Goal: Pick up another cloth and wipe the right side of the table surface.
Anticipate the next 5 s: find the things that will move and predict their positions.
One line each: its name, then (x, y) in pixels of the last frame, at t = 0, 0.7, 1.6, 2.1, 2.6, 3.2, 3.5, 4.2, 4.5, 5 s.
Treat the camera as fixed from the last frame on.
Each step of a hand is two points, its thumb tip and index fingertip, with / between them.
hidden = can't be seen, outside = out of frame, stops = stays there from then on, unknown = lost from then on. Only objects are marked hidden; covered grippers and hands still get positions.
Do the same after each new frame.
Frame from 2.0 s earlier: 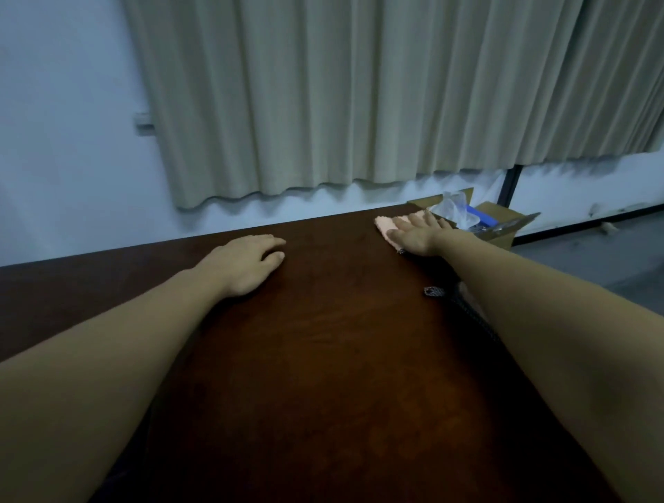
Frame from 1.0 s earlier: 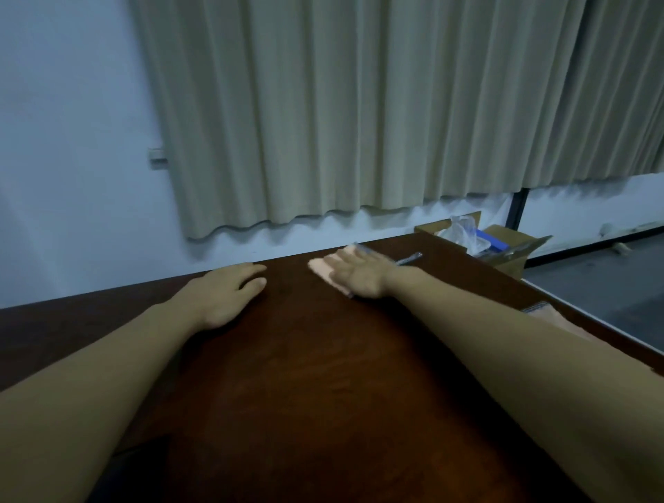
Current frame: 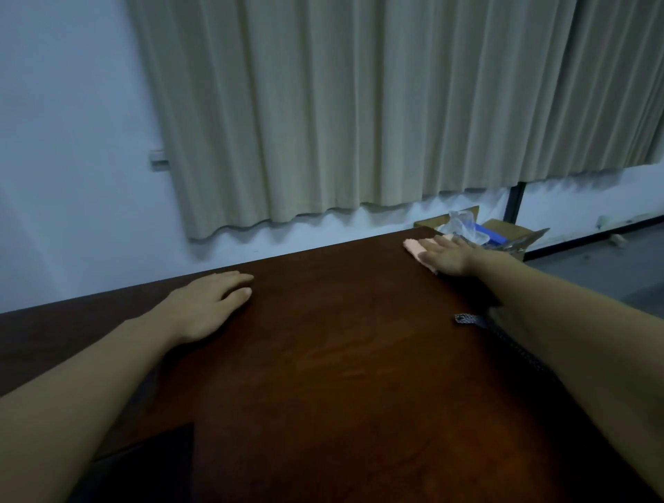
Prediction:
pink cloth with checkered trim: (434, 252) (362, 254) (258, 292) (282, 271) (292, 273) (251, 289) (191, 300) (120, 340) (219, 296) (176, 333)
left hand: (247, 287)/(252, 273) (187, 314)/(195, 294) (138, 320)/(148, 298) (97, 337)/(112, 313) (60, 350)/(81, 323) (10, 365)/(36, 338) (4, 366)/(34, 340) stops
right hand: (421, 253)/(423, 238) (348, 256)/(348, 240) (243, 301)/(240, 280) (264, 275)/(265, 257) (274, 278)/(276, 258) (233, 298)/(231, 276) (165, 310)/(169, 285) (94, 357)/(94, 325) (198, 306)/(202, 283) (155, 351)/(147, 321)

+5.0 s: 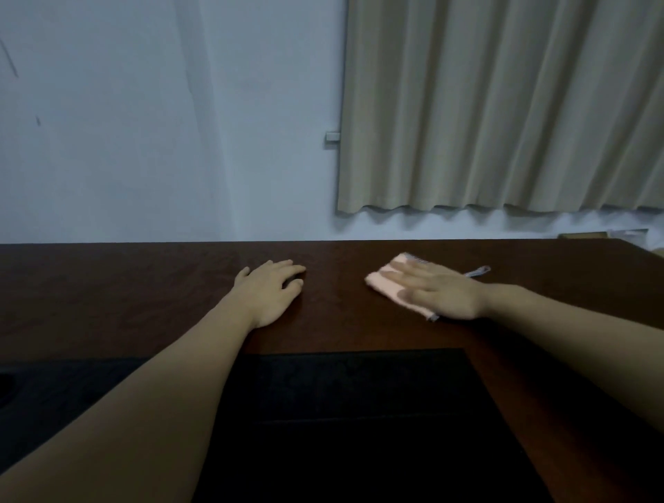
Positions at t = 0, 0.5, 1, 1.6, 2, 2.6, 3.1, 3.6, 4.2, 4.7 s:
pink cloth with checkered trim: (411, 283) (359, 286) (405, 258) (383, 255) (316, 289) (283, 299) (311, 266) (339, 252) (301, 274) (184, 301)
left hand: (301, 276)/(306, 264) (300, 276)/(302, 262) (221, 270)/(226, 258) (230, 281)/(235, 263) (230, 279)/(235, 263) (227, 278)/(235, 264) (225, 276)/(233, 261) (226, 274)/(230, 251) (55, 287)/(71, 273) (14, 306)/(34, 287)
right hand: (399, 293)/(383, 269) (346, 295)/(334, 271) (388, 258)/(388, 241) (369, 255)/(369, 239) (311, 299)/(295, 276) (272, 311)/(257, 286) (291, 268)/(292, 250) (324, 254)/(324, 239) (286, 281)/(282, 260) (164, 312)/(159, 287)

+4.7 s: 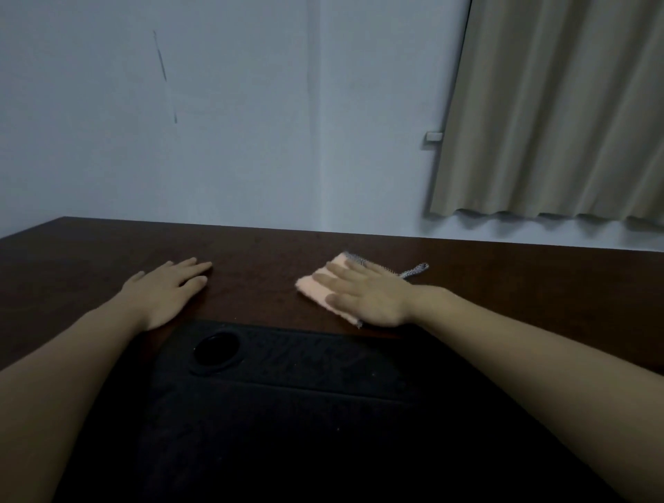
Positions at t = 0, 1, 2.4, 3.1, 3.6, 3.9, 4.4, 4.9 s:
pink cloth with checkered trim: (344, 286) (370, 255) (269, 277) (279, 264) (294, 253) (295, 242) (309, 239) (242, 247)
left hand: (203, 275)/(210, 261) (204, 275)/(212, 261) (204, 272)/(211, 260) (203, 268)/(203, 249) (345, 259)/(343, 246) (311, 239)/(309, 238) (320, 242)/(324, 230) (258, 251)/(260, 236)
right hand: (331, 294)/(319, 271) (356, 256)/(353, 241) (259, 285)/(252, 265) (279, 261)/(277, 244) (361, 255)/(367, 237) (362, 255)/(371, 239) (364, 255)/(371, 249) (356, 255)/(354, 249)

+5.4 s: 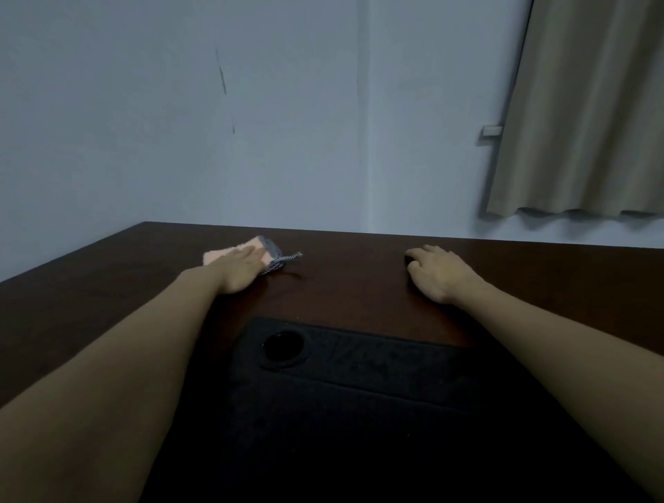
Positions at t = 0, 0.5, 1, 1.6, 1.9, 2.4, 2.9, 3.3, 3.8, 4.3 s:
pink cloth with checkered trim: (244, 258) (248, 277) (227, 277) (242, 272) (247, 247) (262, 241) (219, 233) (255, 245) (254, 255) (240, 258)
left hand: (258, 261)/(259, 246) (264, 281)/(266, 266) (247, 282)/(250, 262) (262, 282)/(262, 260) (266, 248)/(265, 234) (275, 244)/(284, 233) (236, 234)/(237, 223) (268, 248)/(275, 235) (273, 252)/(273, 234) (261, 256)/(260, 238)
right hand: (414, 259)/(410, 251) (352, 278)/(348, 262) (345, 283)/(345, 274) (299, 256)/(298, 240) (308, 257)/(312, 243) (308, 249)/(320, 243) (313, 256)/(326, 242) stops

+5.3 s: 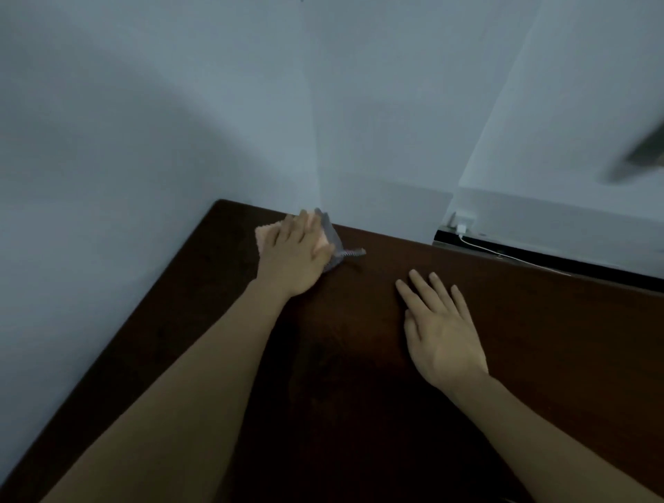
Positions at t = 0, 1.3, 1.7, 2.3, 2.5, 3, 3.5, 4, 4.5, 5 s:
pink cloth with checkered trim: (298, 244) (262, 292) (211, 261) (244, 293) (226, 267) (194, 324) (192, 358) (226, 371) (222, 334) (211, 348)
left hand: (331, 245)/(318, 214) (285, 297)/(284, 259) (239, 261)/(229, 236) (269, 296)/(263, 261) (257, 264)/(240, 236) (216, 325)/(211, 283) (212, 361)/(218, 313) (247, 382)/(257, 330) (160, 404)/(165, 354) (130, 402)/(135, 356)
right hand: (408, 305)/(401, 273) (405, 307)/(398, 274) (405, 309)/(399, 274) (405, 308)/(399, 274) (405, 308)/(399, 275) (406, 307)/(401, 276) (406, 308)/(401, 276) (406, 310)/(401, 277) (353, 305)/(354, 281) (169, 375)/(174, 327)

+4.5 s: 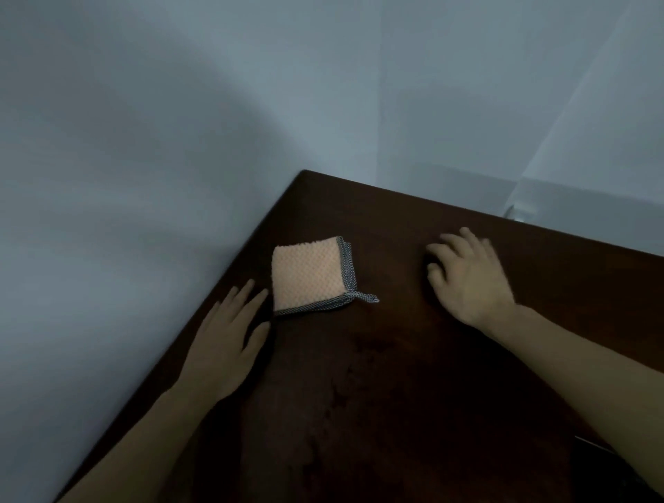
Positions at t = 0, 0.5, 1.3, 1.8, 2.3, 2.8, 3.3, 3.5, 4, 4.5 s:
pink cloth with checkered trim: (313, 276) (304, 286) (372, 331) (401, 371) (384, 382) (418, 345) (468, 322) (418, 438) (489, 457) (565, 400)
left hand: (268, 323)/(265, 289) (243, 320)/(241, 288) (291, 357)/(287, 318) (294, 364)/(295, 324) (295, 366)/(298, 329) (297, 370)/(302, 333) (295, 369)/(300, 335) (299, 373)/(302, 338) (410, 443)/(399, 388) (403, 437)/(397, 388)
right hand: (430, 262)/(428, 244) (274, 303)/(271, 269) (348, 351)/(331, 311) (371, 393)/(354, 342) (347, 405)/(342, 350) (379, 349)/(382, 304) (423, 329)/(427, 286) (386, 477)/(368, 406) (451, 489)/(439, 410) (521, 401)/(512, 344)

